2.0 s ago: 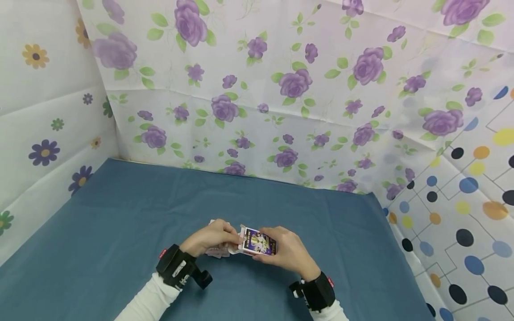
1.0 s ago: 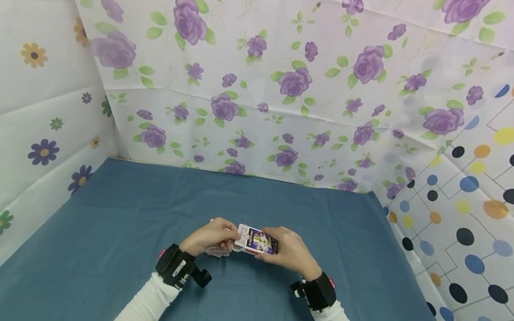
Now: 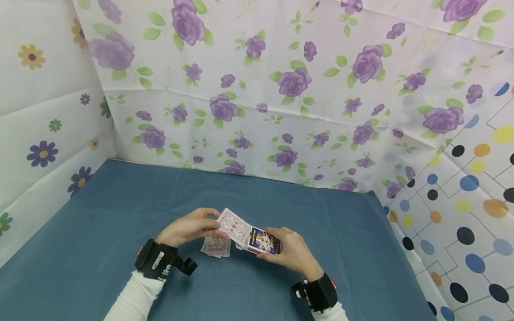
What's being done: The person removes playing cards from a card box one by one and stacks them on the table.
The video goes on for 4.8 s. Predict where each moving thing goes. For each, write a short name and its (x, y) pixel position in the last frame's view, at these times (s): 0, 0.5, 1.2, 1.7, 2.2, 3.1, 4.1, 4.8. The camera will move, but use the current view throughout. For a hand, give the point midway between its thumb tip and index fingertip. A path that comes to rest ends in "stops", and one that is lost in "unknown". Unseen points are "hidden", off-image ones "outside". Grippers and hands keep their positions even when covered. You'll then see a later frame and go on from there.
red-backed playing card: (234, 226) (215, 221) (212, 233) (213, 237) stops
left hand: (220, 220) (212, 210) (207, 214) (206, 215) (208, 214) (238, 243) (240, 243) (231, 225)

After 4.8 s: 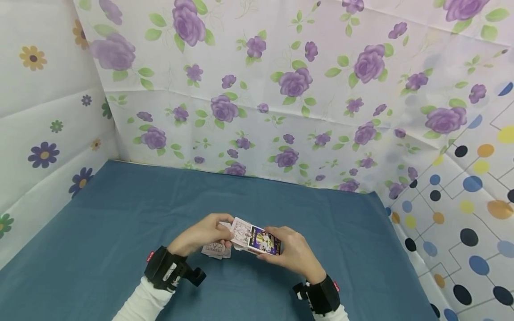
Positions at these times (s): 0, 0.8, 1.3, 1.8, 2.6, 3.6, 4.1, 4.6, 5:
red-backed playing card: (241, 232) (226, 228) (220, 226) (216, 233) (216, 233) (213, 238) (213, 244) stops
left hand: (232, 226) (217, 217) (216, 209) (213, 216) (208, 221) (208, 224) (235, 231) (236, 244) (236, 240)

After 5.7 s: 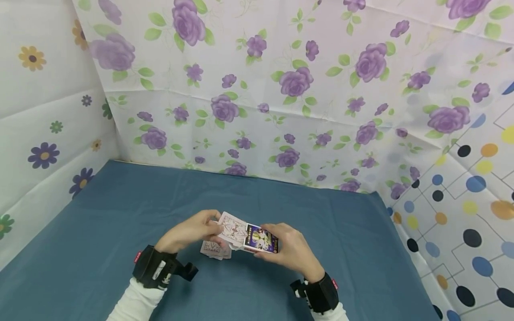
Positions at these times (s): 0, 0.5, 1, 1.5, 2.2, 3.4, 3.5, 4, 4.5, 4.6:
red-backed playing card: (233, 229) (230, 222) (224, 218) (216, 219) (211, 236) hidden hidden hidden (213, 244) (213, 244)
left hand: (223, 224) (218, 214) (212, 206) (205, 210) (206, 225) (238, 240) (238, 241) (238, 242) (231, 232) (230, 230)

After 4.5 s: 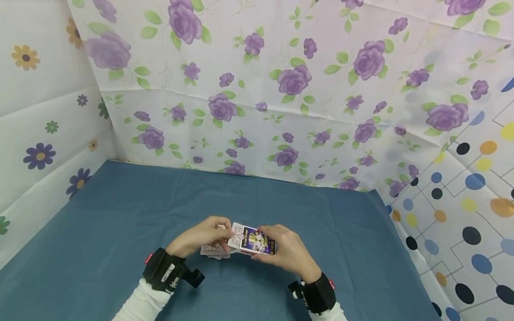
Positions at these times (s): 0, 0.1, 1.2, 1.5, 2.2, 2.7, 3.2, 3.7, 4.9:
red-backed playing card: (236, 235) (236, 235) (227, 223) (225, 219) (209, 231) (208, 236) (213, 243) stops
left hand: (230, 233) (228, 230) (214, 216) (215, 214) (201, 221) (200, 229) (207, 221) (238, 239) (233, 242)

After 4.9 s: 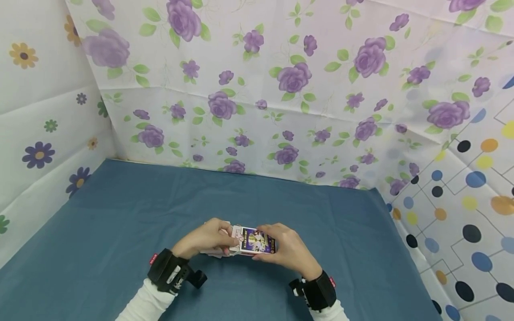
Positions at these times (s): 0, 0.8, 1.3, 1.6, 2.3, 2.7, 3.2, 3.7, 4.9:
red-backed playing card: (236, 236) (231, 232) (226, 228) (221, 232) (213, 230) (210, 232) (211, 234) (213, 236) (215, 239)
left hand: (233, 241) (220, 233) (215, 220) (214, 219) (204, 218) (202, 222) (203, 225) (207, 226) (208, 230)

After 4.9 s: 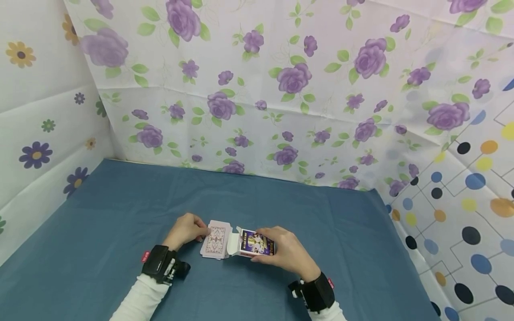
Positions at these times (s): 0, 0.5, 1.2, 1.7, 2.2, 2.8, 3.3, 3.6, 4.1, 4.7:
red-backed playing card: hidden hidden hidden hidden (238, 235) (231, 234) (227, 229) (219, 225) (212, 236) (215, 239)
left hand: (207, 231) (216, 219) (236, 242) (235, 245) (234, 242) (220, 234) (214, 225) (209, 212) (208, 216) (208, 224)

